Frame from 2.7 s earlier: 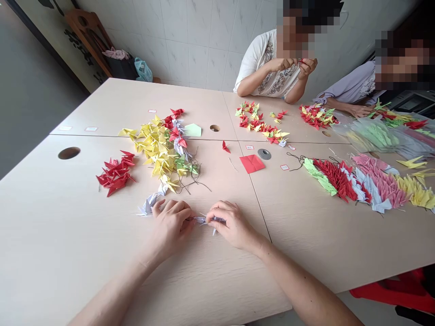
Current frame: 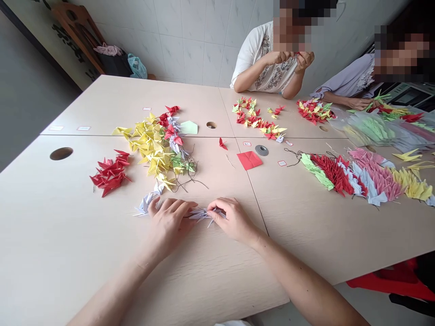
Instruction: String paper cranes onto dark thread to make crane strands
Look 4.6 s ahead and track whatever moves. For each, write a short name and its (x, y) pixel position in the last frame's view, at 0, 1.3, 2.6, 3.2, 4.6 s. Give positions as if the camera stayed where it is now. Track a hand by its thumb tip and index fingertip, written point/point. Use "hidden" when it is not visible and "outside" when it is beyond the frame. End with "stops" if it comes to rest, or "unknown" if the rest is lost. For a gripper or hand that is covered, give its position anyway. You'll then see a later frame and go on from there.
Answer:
left hand: (191, 217)/(196, 208) (208, 224)/(208, 213) (203, 215)/(203, 218) (203, 218)/(199, 214) (203, 218)/(201, 212)
right hand: (208, 212)/(209, 216) (215, 215)/(218, 217) (215, 217)/(214, 221) (209, 217)/(212, 220) (207, 214)/(207, 215)

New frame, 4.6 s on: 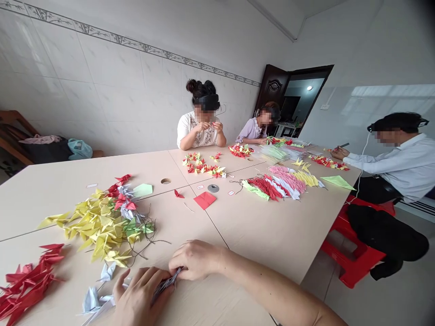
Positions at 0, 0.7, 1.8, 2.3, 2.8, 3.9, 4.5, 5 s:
strand of pale blue paper cranes on dark thread: (164, 284) (169, 282) (165, 286) (164, 287) (167, 291) (165, 290) (164, 292) (172, 290)
left hand: (173, 284)/(170, 278) (172, 280)/(173, 275) (155, 287)/(156, 293) (154, 289)/(154, 298) (151, 292)/(155, 298) (152, 291)/(152, 301) (153, 290)/(153, 296) (168, 287)/(168, 292)
right hand: (176, 276)/(177, 277) (180, 277)/(178, 276) (175, 279)/(176, 280) (172, 280)/(174, 281) (176, 285)/(172, 288) (181, 285)/(172, 270) (186, 303)/(167, 273) (186, 283)/(183, 284)

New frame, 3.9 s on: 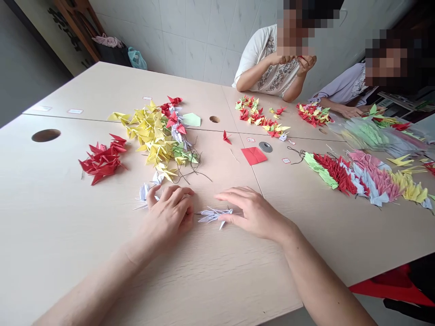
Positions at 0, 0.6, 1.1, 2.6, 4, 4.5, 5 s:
strand of pale blue paper cranes on dark thread: (201, 215) (200, 215) (207, 217) (201, 209) (200, 209) (195, 210) (193, 211)
left hand: (189, 209)/(188, 216) (190, 209)/(189, 213) (204, 213)/(202, 216) (179, 218)/(185, 203) (187, 209)/(188, 212) (186, 208)/(187, 209) (183, 207)/(186, 211)
right hand: (218, 219)/(212, 202) (216, 232)/(206, 202) (220, 218)/(217, 218) (229, 209)/(227, 210) (217, 212)/(219, 216) (198, 214)/(194, 209) (202, 212)/(199, 214)

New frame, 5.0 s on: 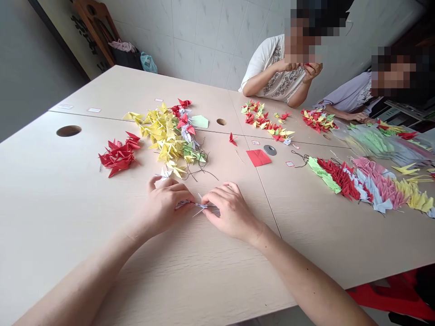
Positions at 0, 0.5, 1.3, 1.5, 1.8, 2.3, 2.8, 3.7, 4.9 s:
strand of pale blue paper cranes on dark thread: (200, 206) (200, 204) (201, 205) (203, 205) (207, 205) (209, 205) stops
left hand: (191, 202)/(194, 205) (189, 201)/(191, 205) (194, 203)/(192, 205) (204, 211)/(198, 205) (203, 206)/(201, 209) (198, 203)/(203, 207) (196, 204)/(202, 208) (195, 205)/(209, 206) (194, 203)/(204, 206)
right hand: (209, 207)/(206, 208) (216, 205)/(212, 207) (212, 203)/(212, 205) (212, 201)/(212, 203) (224, 209)/(221, 202) (225, 208)/(223, 209) (224, 209)/(223, 211) (224, 209)/(223, 209) (215, 209)/(216, 208)

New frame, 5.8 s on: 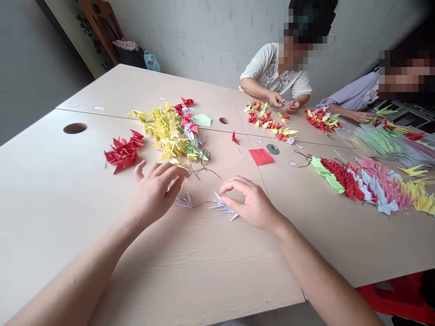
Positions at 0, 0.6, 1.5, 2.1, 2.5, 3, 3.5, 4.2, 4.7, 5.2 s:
strand of pale blue paper cranes on dark thread: (203, 203) (192, 194) (198, 194) (193, 198) (200, 202) (206, 201) (207, 204) (206, 202) (205, 200) (199, 200)
left hand: (179, 178)/(186, 179) (182, 195)/(184, 192) (184, 193)/(185, 198) (176, 189)/(178, 191) (190, 209)/(201, 200) (196, 197)/(197, 201) (195, 195)/(196, 203) (199, 193)/(204, 197) (202, 193)/(205, 196) (188, 198)/(191, 199)
right hand: (224, 196)/(222, 194) (202, 195)/(194, 190) (206, 190)/(205, 193) (194, 200)/(198, 194) (217, 199)/(219, 198) (223, 203)/(217, 201) (224, 202)/(218, 202) (223, 206)/(217, 206) (206, 196)/(211, 201) (210, 196)/(212, 201)

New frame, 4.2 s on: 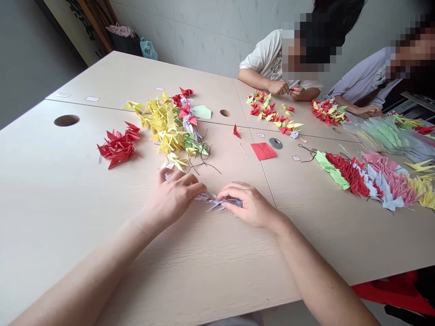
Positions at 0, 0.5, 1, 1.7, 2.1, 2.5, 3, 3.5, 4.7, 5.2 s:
strand of pale blue paper cranes on dark thread: (206, 198) (204, 196) (198, 196) (197, 198) (200, 199) (187, 195) (184, 198) (185, 200) stops
left hand: (198, 189)/(204, 194) (201, 189)/(205, 192) (186, 194)/(190, 196) (180, 191)/(179, 197) (183, 184)/(186, 183) (167, 177)/(171, 176) (171, 194)/(175, 188) (173, 197)/(174, 183) (150, 173)/(154, 171) (125, 207)/(136, 181)
right hand: (224, 203)/(217, 203) (206, 193)/(211, 197) (210, 192)/(212, 197) (216, 196)/(217, 201) (216, 177)/(216, 183) (182, 187)/(185, 187) (183, 186)/(181, 189) (177, 190)/(186, 194) (189, 196)/(191, 199) (189, 196)/(193, 198)

